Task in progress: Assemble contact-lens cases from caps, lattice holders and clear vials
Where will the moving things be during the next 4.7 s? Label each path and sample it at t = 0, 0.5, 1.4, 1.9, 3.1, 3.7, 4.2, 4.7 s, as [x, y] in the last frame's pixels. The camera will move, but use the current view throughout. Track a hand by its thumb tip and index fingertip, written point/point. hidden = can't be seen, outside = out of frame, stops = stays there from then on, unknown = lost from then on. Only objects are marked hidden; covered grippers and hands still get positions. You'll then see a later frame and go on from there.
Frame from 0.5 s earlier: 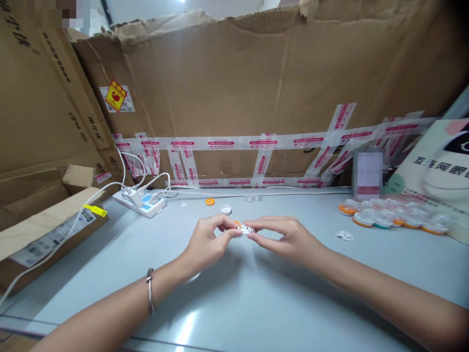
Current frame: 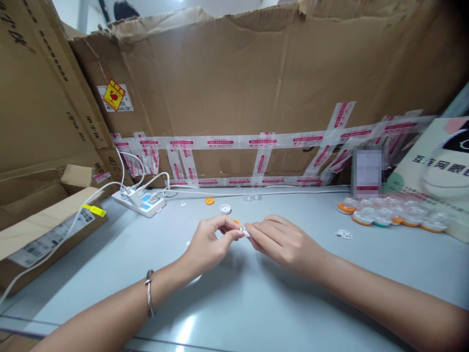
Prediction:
white lattice flap: hidden hidden hidden [286, 231] [264, 240] [262, 237] [250, 227] [247, 234]
left hand: [241, 231]/[241, 238] [243, 236]/[247, 238] [240, 231]/[243, 234] [235, 228]/[238, 232] [234, 226]/[237, 229] [235, 226]/[237, 229] [241, 234]/[241, 235] [241, 234]/[241, 239]
right hand: [255, 238]/[243, 239] [249, 231]/[252, 244] [246, 229]/[244, 234] [292, 236]/[287, 228] [264, 231]/[264, 225] [265, 242]/[260, 239] [256, 233]/[247, 229] [252, 236]/[242, 234]

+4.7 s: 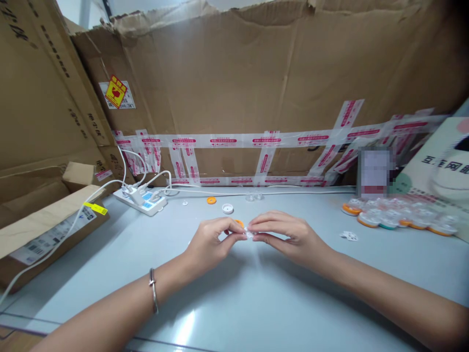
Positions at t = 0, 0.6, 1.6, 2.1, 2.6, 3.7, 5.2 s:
white lattice lens holder: [248, 235] [248, 233] [250, 217] [242, 221] [241, 224] [243, 208] [245, 214]
orange cap with white base: [239, 225] [239, 225] [239, 227] [242, 230] [242, 231] [247, 219] [248, 225]
left hand: [244, 235]/[245, 240] [243, 232]/[244, 236] [244, 237]/[241, 226] [247, 239]/[245, 221] [247, 239]/[246, 223] [250, 227]/[243, 205] [253, 234]/[257, 224]
right hand: [257, 236]/[246, 235] [257, 239]/[246, 236] [250, 220]/[247, 218] [245, 226]/[236, 225] [244, 228]/[238, 232] [256, 217]/[245, 217] [258, 222]/[246, 224]

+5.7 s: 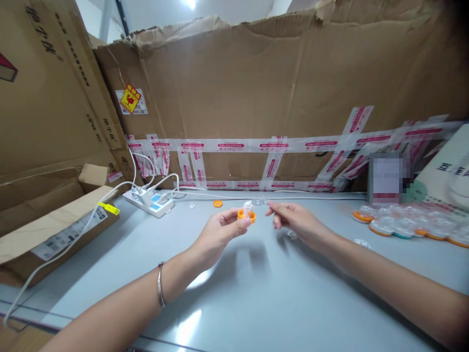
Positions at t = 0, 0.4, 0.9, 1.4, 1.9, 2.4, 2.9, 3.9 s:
white lattice lens holder: [248, 206] [239, 203] [245, 199] [247, 201] [247, 201] [246, 202] [245, 203] [244, 206]
orange cap with white base: [247, 216] [241, 215] [243, 212] [244, 215] [243, 215] [241, 215] [235, 212] [241, 217]
clear plastic vial: [268, 202] [268, 199] [260, 176] [248, 196] [248, 197] [247, 198] [247, 201] [245, 202]
left hand: [251, 220]/[254, 214] [241, 210]/[245, 208] [238, 208]/[240, 205] [240, 209]/[245, 207] [238, 211]/[243, 210] [240, 211]/[243, 209] [246, 217]/[234, 212] [242, 213]/[240, 213]
right hand: [268, 201]/[266, 216] [262, 202]/[263, 191] [263, 178]/[261, 166] [250, 203]/[243, 186] [249, 208]/[241, 190] [248, 209]/[244, 199] [242, 210]/[250, 201] [250, 204]/[256, 204]

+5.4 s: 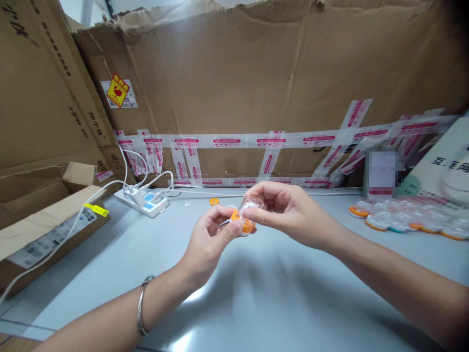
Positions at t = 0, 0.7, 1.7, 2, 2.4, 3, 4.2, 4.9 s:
white lattice lens holder: [248, 209] [243, 204] [241, 208] [243, 212] [249, 213] [248, 211] [235, 196] [258, 217]
orange cap with white base: [243, 224] [242, 218] [239, 219] [242, 222] [248, 232] [247, 227] [235, 210] [249, 227]
clear plastic vial: [249, 205] [244, 201] [242, 205] [245, 207] [250, 210] [249, 208] [235, 193] [259, 215]
left hand: [246, 220]/[237, 218] [242, 215]/[239, 211] [248, 221]/[233, 218] [250, 223]/[236, 217] [247, 228]/[244, 227] [245, 222]/[242, 219] [229, 202]/[235, 204] [245, 218]/[249, 220]
right hand: [241, 215]/[248, 211] [249, 191]/[236, 200] [238, 200]/[244, 208] [239, 207]/[248, 206] [249, 214]/[246, 221] [249, 212]/[243, 216] [248, 191]/[237, 189] [247, 231]/[247, 219]

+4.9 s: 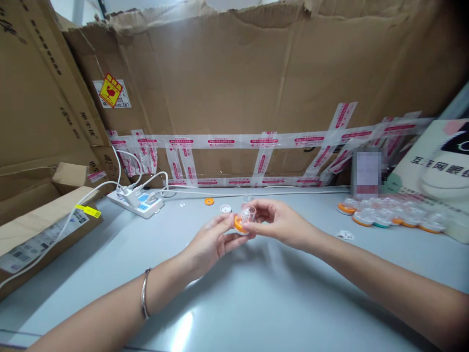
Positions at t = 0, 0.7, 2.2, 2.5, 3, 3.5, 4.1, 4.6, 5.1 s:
white lattice lens holder: [248, 214] [347, 207] stops
orange cap with white base: [240, 224] [341, 214] stops
clear plastic vial: [249, 212] [349, 206] stops
orange round cap: [209, 201] [209, 201] [210, 201] [211, 202] [255, 239] [257, 240] [246, 239] [246, 240] [241, 235]
small white gear disc: [182, 204] [182, 204] [182, 204] [182, 204] [182, 204] [257, 239] [246, 239] [246, 239] [242, 235]
left hand: [238, 217]/[241, 218] [184, 178]/[187, 177] [211, 203]/[210, 200] [211, 204]/[209, 205] [246, 240]/[247, 240] [212, 209]/[213, 209] [165, 247]/[164, 243] [165, 246]/[164, 246] [194, 232]/[193, 236]
right hand: [238, 228]/[240, 217] [340, 210]/[343, 208] [286, 225]/[277, 217] [268, 228]/[259, 223] [273, 231]/[265, 227] [259, 245]/[253, 240] [246, 244]/[243, 241] [251, 245]/[246, 238] [245, 240]/[243, 233]

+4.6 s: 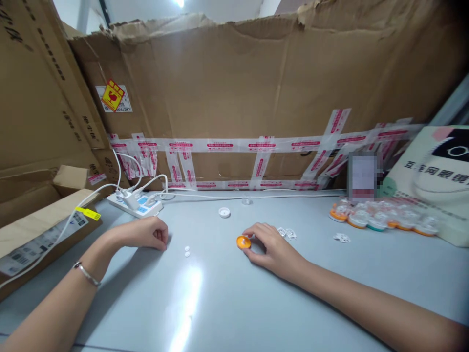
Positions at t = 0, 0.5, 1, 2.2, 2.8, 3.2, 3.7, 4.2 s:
left hand: [164, 248]/[163, 248] [192, 234]/[192, 238] [237, 233]/[240, 235] [239, 240]/[246, 240] [240, 241]/[249, 240] [240, 240]/[247, 240] [240, 241]/[249, 240] [240, 244]/[249, 244]

